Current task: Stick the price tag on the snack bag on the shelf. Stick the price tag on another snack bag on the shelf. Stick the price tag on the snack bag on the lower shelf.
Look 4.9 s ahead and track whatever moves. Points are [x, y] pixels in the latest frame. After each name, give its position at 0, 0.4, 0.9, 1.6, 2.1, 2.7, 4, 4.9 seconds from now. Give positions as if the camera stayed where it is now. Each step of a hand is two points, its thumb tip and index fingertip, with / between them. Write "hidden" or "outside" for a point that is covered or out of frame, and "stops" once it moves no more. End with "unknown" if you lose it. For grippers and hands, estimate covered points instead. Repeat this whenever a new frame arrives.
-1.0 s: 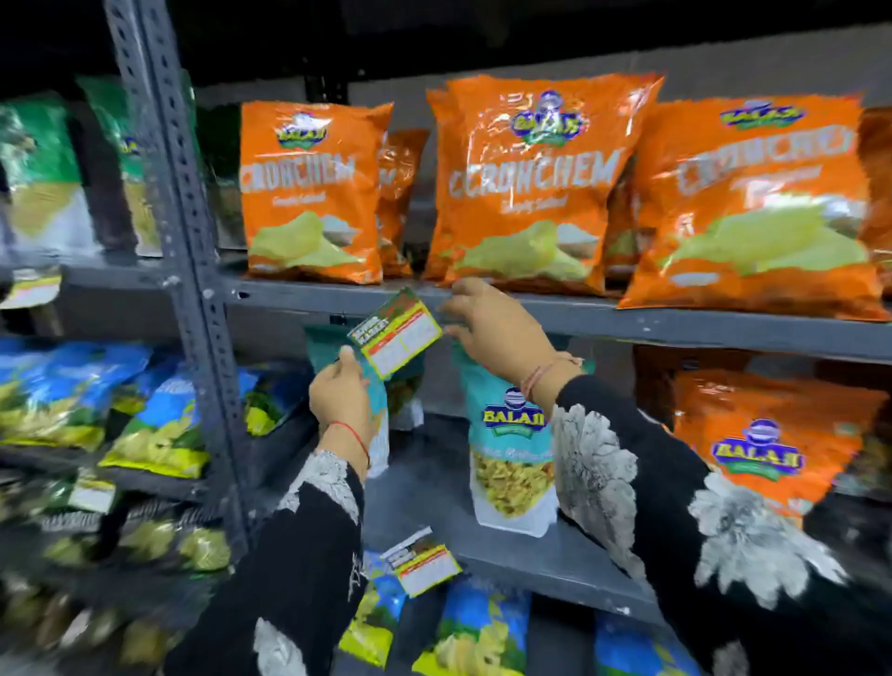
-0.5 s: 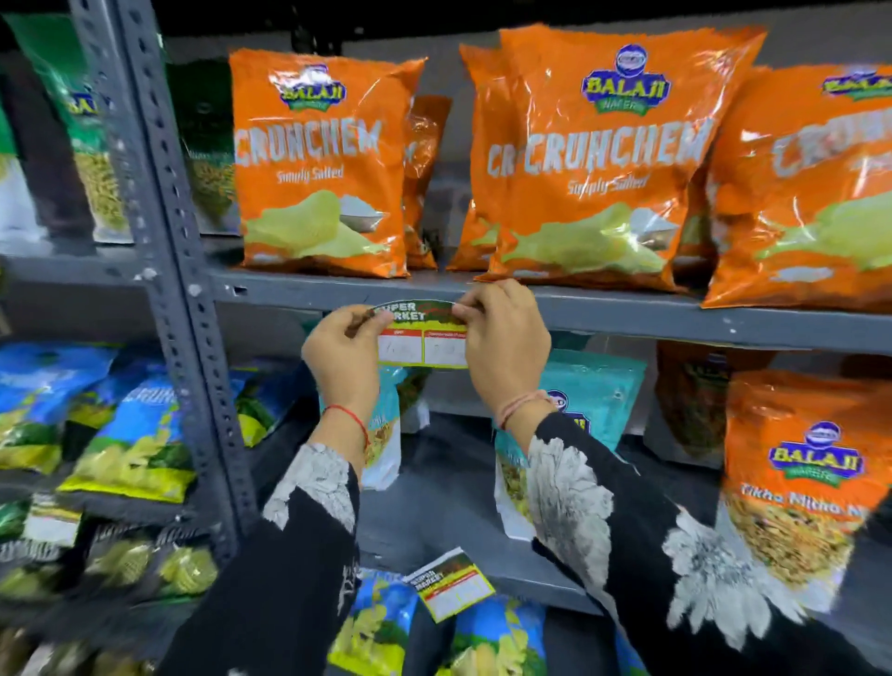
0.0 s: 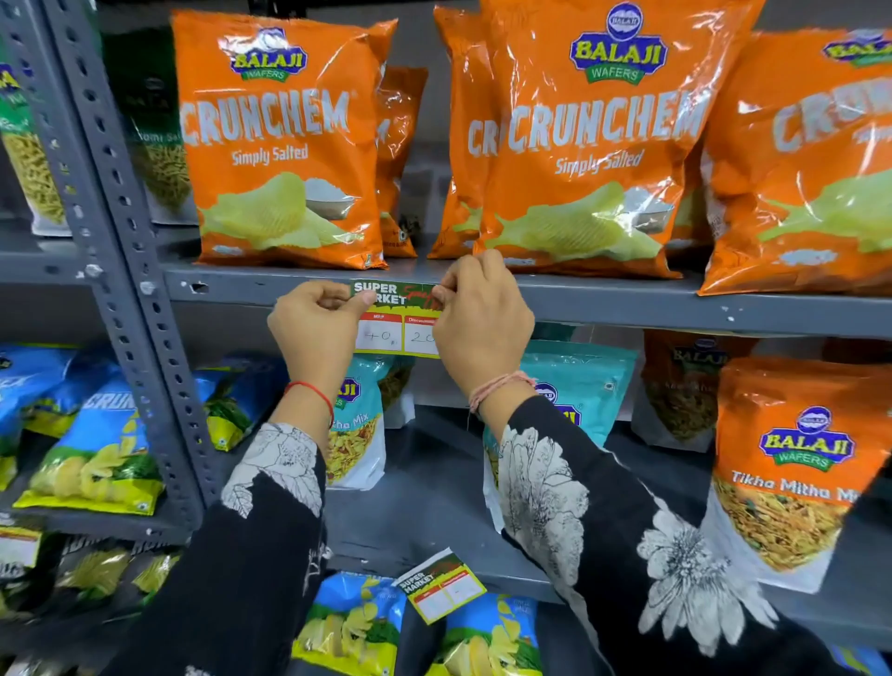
left hand: [371, 284]/[350, 288] [366, 350]/[362, 374] outside outside outside [408, 642]/[401, 649] [456, 654]/outside outside
right hand: [441, 280]/[457, 277] [580, 364]/[575, 348] outside outside outside [552, 579]/[549, 563] outside/[656, 671] outside

